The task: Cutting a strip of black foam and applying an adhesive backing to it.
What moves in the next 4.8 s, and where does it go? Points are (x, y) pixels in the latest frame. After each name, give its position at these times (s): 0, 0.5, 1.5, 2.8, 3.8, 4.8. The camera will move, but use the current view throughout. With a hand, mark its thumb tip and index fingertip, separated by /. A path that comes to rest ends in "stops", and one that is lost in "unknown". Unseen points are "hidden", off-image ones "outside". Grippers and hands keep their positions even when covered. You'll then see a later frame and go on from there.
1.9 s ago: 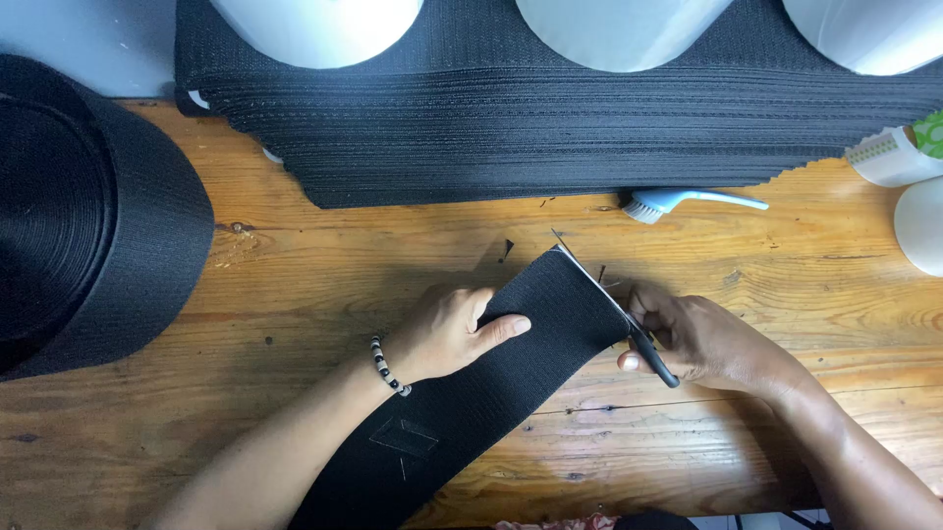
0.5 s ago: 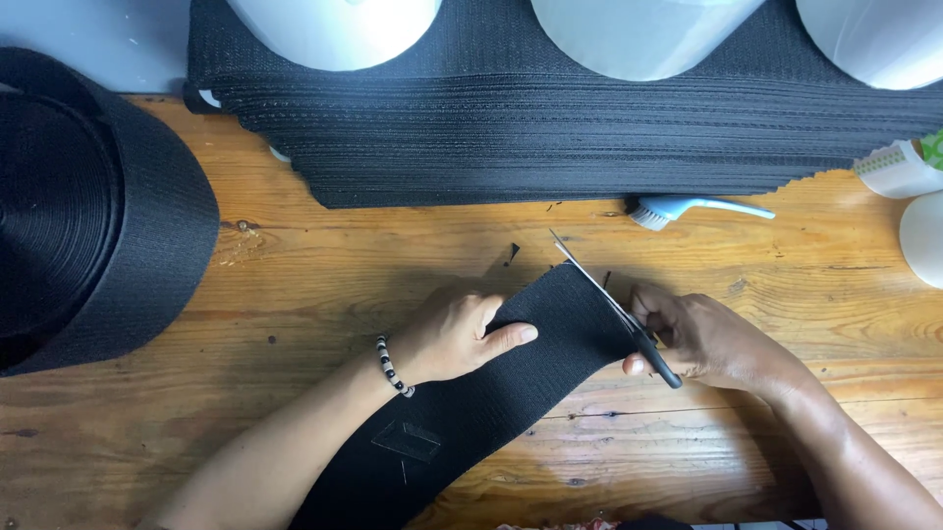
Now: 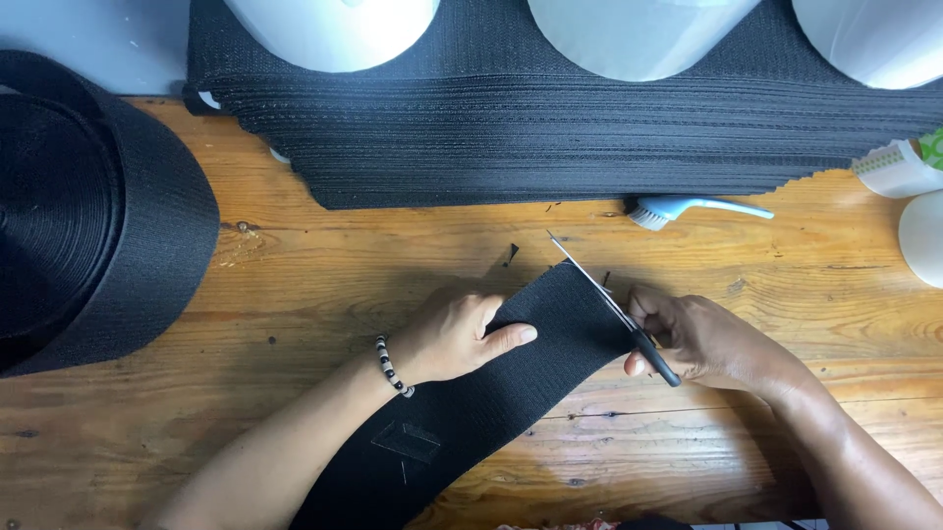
right hand: (620, 367)/(649, 342) (618, 366)/(651, 341) (610, 356)/(629, 335) (607, 358)/(627, 334) stops

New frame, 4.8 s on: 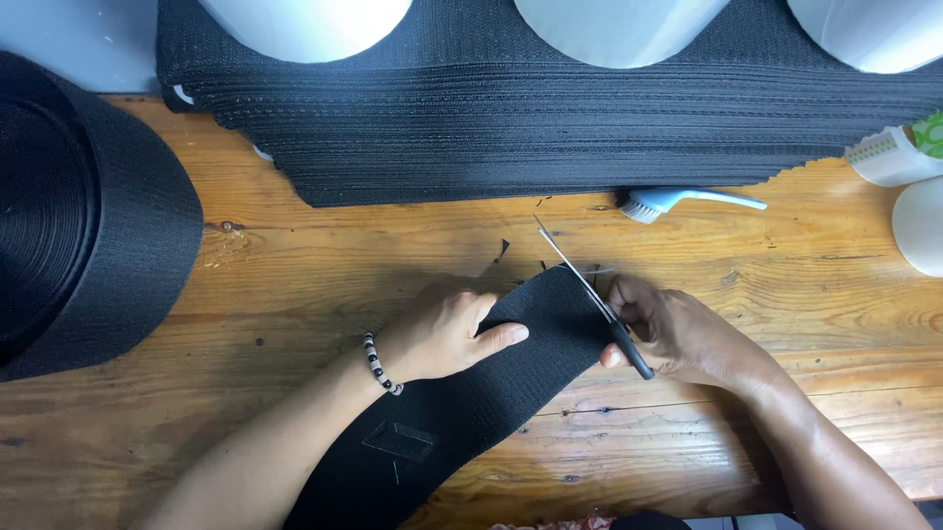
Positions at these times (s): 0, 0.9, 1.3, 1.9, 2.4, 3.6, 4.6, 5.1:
black foam strip: (466, 400) (466, 400) (464, 400) (465, 400) (466, 401) (465, 404) (423, 420) (439, 409)
black-handled scissors: (607, 312) (607, 310) (608, 309) (607, 309) (605, 307) (634, 287) (602, 289) (610, 273)
left hand: (523, 324)/(478, 336) (523, 324)/(480, 336) (526, 321)/(482, 334) (525, 318)/(483, 333) (528, 319)/(484, 334) (535, 315)/(484, 329) (530, 311)/(494, 285) (542, 307)/(516, 279)
right hand: (595, 356)/(618, 324) (593, 353)/(615, 322) (598, 354)/(618, 325) (598, 350)/(617, 323) (595, 353)/(614, 320) (603, 326)/(623, 292) (595, 316)/(624, 286) (609, 303)/(637, 266)

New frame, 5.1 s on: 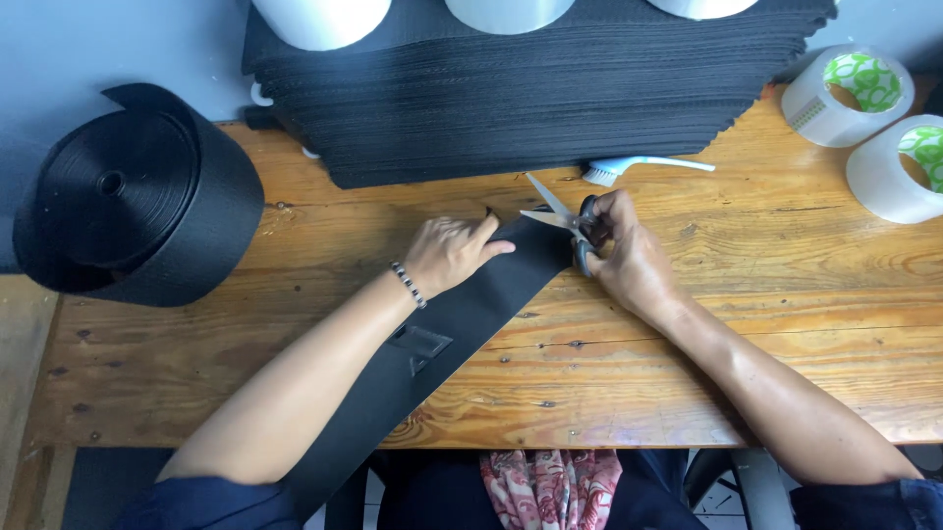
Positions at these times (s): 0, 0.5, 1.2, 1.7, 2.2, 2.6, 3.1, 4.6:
black foam strip: (427, 333) (436, 353) (451, 325) stops
black-handled scissors: (572, 225) (570, 241) (579, 253) (578, 240) (604, 233) (593, 246) (580, 244) (573, 239)
left hand: (510, 247)/(490, 227) (502, 254)/(479, 263) (504, 243)/(470, 263) (506, 245)/(480, 261) stops
right hand: (574, 252)/(593, 218) (563, 272)/(577, 240) (579, 286)/(584, 257) (581, 273)/(587, 244) (610, 267)/(608, 253) (603, 292)/(612, 259) (593, 288)/(610, 260) (582, 284)/(601, 255)

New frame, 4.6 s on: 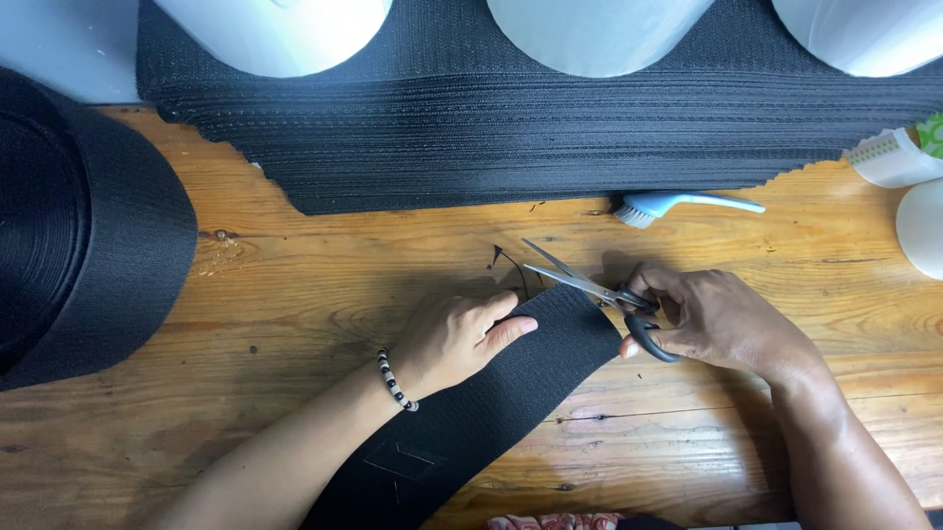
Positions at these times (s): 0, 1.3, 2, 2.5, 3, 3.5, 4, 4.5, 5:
right hand: (619, 356)/(639, 316) (629, 357)/(648, 317) (626, 358)/(649, 320) (638, 337)/(653, 336) (651, 339)/(646, 318) (644, 337)/(646, 313) (636, 346)/(646, 319) (629, 352)/(654, 321) (627, 355)/(657, 318)

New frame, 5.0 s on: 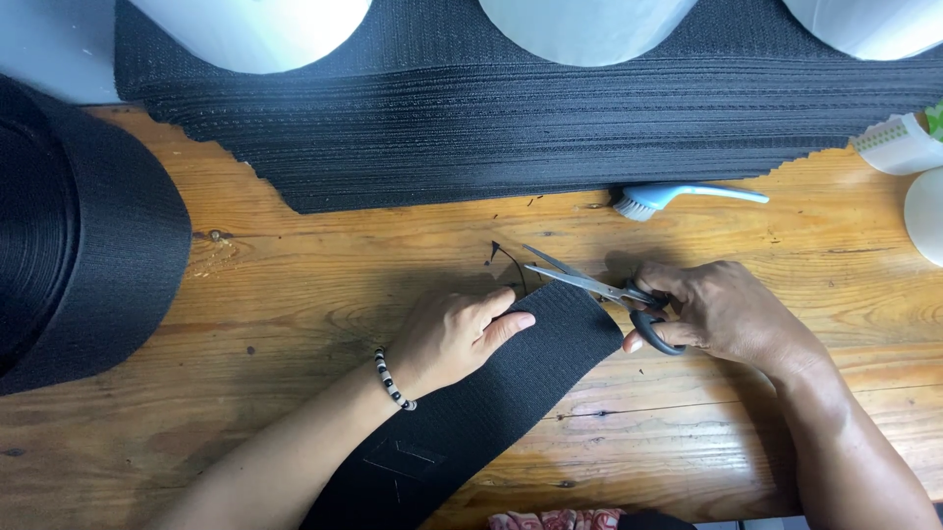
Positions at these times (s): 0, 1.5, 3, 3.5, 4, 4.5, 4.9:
right hand: (628, 350)/(658, 312) (648, 353)/(659, 325) (638, 361)/(671, 333) (631, 361)/(661, 332) (632, 359)/(667, 332) (629, 357)/(659, 324) (626, 354)/(663, 321)

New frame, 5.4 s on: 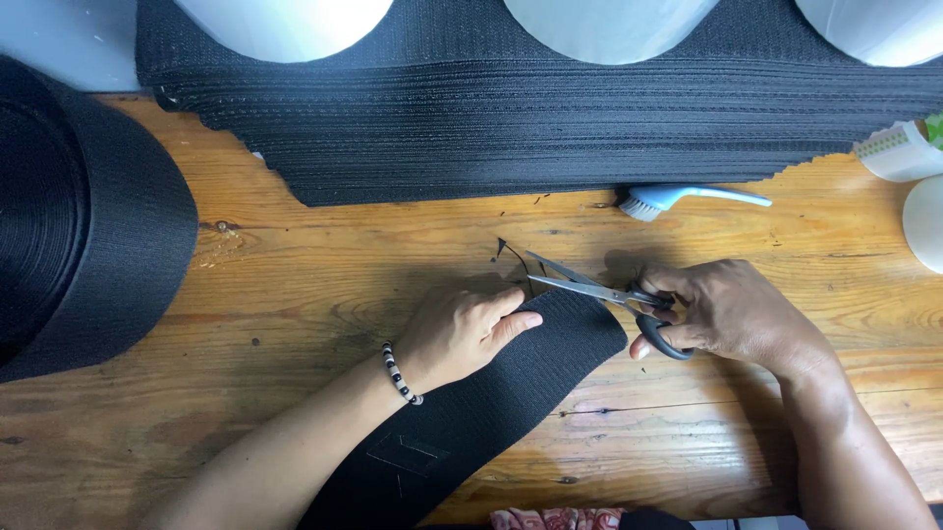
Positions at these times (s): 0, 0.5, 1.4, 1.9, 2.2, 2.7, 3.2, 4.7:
black-handled scissors: (617, 296) (618, 295) (618, 291) (620, 291) (647, 272) (658, 253) (665, 278) (629, 319)
left hand: (536, 321)/(501, 321) (537, 320)/(499, 322) (538, 320)/(505, 322) (538, 320)/(509, 322) (540, 321)/(503, 321) (534, 320)/(519, 314) (531, 320)/(500, 332) (525, 324)/(535, 291)
right hand: (635, 356)/(668, 318) (631, 352)/(672, 321) (641, 351)/(669, 313) (645, 341)/(674, 311) (662, 336)/(675, 293) (682, 298)/(690, 253) (702, 327)/(683, 319) (644, 384)/(670, 331)

